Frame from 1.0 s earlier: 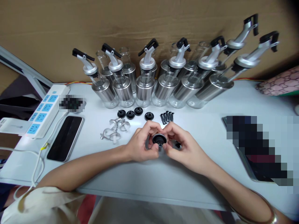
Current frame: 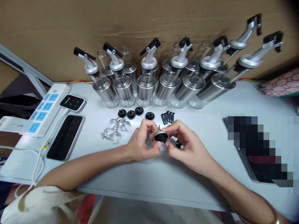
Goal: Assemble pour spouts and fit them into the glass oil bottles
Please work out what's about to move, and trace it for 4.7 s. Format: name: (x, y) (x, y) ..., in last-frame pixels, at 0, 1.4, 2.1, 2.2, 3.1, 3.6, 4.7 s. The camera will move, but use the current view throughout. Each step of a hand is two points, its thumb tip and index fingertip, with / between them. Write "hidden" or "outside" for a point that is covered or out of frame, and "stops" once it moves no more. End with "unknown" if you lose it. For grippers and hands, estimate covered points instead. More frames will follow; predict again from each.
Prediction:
silver pour spout with black stopper: (161, 135) (176, 122) (179, 119) (179, 119) (168, 127) (157, 138) (157, 146)
left hand: (160, 145)/(154, 133) (127, 138)/(127, 125) (79, 129)/(58, 123) (79, 129)/(60, 122) (148, 147)/(149, 129) (161, 151)/(165, 140) (160, 156)/(161, 151)
right hand: (165, 145)/(165, 138) (174, 126)/(184, 125) (182, 122)/(190, 121) (181, 122)/(189, 121) (170, 131)/(176, 124) (157, 146)/(163, 134) (180, 126)/(182, 127)

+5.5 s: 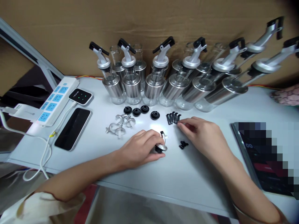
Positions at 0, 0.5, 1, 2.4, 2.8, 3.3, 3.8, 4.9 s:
silver pour spout with black stopper: (161, 144) (157, 139) (160, 141) (159, 138) (158, 140) stops
black spout lever: (178, 119) (183, 122) (168, 125) (166, 129) (166, 131) (167, 133) (167, 134) (166, 136)
left hand: (165, 155)/(164, 145) (161, 147)/(161, 140) (165, 155)/(165, 143) (163, 151)/(165, 141) (159, 148)/(162, 143) (159, 149)/(161, 147) (161, 152)/(160, 148) (163, 156)/(161, 150)
right hand: (181, 124)/(179, 127) (187, 127)/(190, 130) (171, 132)/(176, 136) (166, 136)/(169, 138) (164, 140)/(169, 142) (163, 142)/(171, 145) (164, 146)/(173, 146) (163, 151)/(172, 147)

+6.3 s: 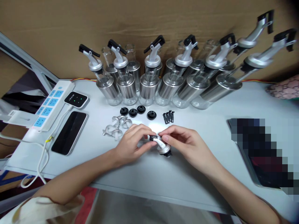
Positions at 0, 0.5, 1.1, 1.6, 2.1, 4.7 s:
silver pour spout with black stopper: (162, 146) (164, 142) (164, 142) (164, 140) (220, 121) (192, 89)
steel-sleeved glass oil bottle: (195, 69) (195, 69) (195, 69) (195, 69) (195, 69) (157, 136)
left hand: (156, 143)/(155, 137) (157, 145)/(152, 139) (157, 149)/(154, 139) (159, 153)/(168, 140) (160, 166)/(168, 142) (162, 163)/(160, 131)
right hand: (161, 136)/(160, 139) (157, 146)/(157, 132) (157, 144)/(159, 139) (165, 139)/(155, 138) (202, 108)/(217, 138) (200, 32)/(173, 84)

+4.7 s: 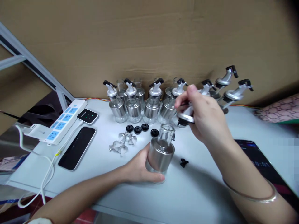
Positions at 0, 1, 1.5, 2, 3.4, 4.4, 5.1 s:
silver pour spout with black stopper: (186, 116) (172, 124) (170, 126) (171, 131) (244, 80) (201, 90) (204, 92)
black spout lever: hidden (172, 104) hidden hidden (263, 61) (207, 82) (209, 83)
steel-sleeved glass oil bottle: (160, 154) (162, 156) (162, 157) (162, 163) (204, 115) (187, 111) (186, 113)
left hand: (167, 181)/(163, 148) (168, 182)/(164, 150) (168, 184)/(165, 150) (167, 189)/(165, 152) (162, 155)/(160, 147) (161, 155)/(161, 149) (165, 180)/(167, 186)
right hand: (187, 84)/(172, 111) (167, 94)/(163, 118) (166, 98)/(160, 120) (164, 107)/(163, 127) (215, 92)/(222, 82) (190, 97)/(196, 86) (135, 140)/(131, 137)

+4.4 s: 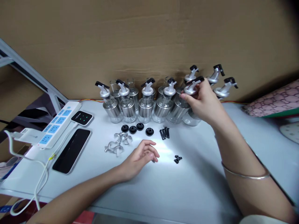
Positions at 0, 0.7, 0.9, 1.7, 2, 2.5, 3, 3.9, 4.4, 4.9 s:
silver spout body: (128, 139) (127, 139) (127, 140) (155, 149) (154, 149) (153, 145) (153, 145) (158, 149) stops
small black spout cap: (179, 158) (179, 158) (179, 158) (179, 158) (179, 158) (179, 158) (179, 158) (166, 143) stops
left hand: (155, 153)/(155, 147) (159, 177)/(162, 183) (159, 177)/(163, 182) (157, 162)/(148, 149) (155, 159)/(155, 149) (152, 154)/(154, 145) (152, 154)/(154, 144) (155, 161)/(162, 150) (155, 162)/(164, 153) (156, 162)/(166, 151)
right hand: (181, 95)/(186, 85) (130, 139)/(126, 137) (130, 138)/(127, 139) (162, 148)/(160, 151) (160, 151)/(158, 149) (175, 154)/(175, 156) (178, 161)/(173, 162) (167, 144)/(164, 144) (166, 144)/(164, 146) (165, 146)/(163, 146)

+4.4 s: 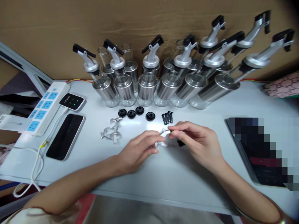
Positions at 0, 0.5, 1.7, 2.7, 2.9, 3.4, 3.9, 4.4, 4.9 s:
silver spout body: (162, 138) (162, 139) (165, 134) (172, 124) (166, 129) (165, 132) (164, 135) (161, 141) (156, 137)
small black spout cap: (170, 131) (170, 132) (174, 126) hidden hidden hidden hidden hidden (160, 127)
round black stopper: (150, 116) (150, 116) (150, 116) (152, 131) (152, 134) (157, 135) (158, 143) (157, 150) (154, 146)
left hand: (157, 151)/(168, 141) (157, 150)/(170, 139) (155, 141)/(156, 126) (149, 135)/(151, 134) (149, 137)/(151, 139) (149, 140)/(155, 140) (156, 149)/(163, 131) (155, 157)/(168, 138) (153, 152)/(161, 137)
right hand: (170, 131)/(167, 132) (169, 133)/(166, 133) (170, 130)/(174, 129) (179, 120)/(177, 119) (172, 127)/(173, 126) (168, 131)/(168, 124) (168, 132)/(159, 124) (164, 136)/(153, 129) (159, 148)/(159, 136)

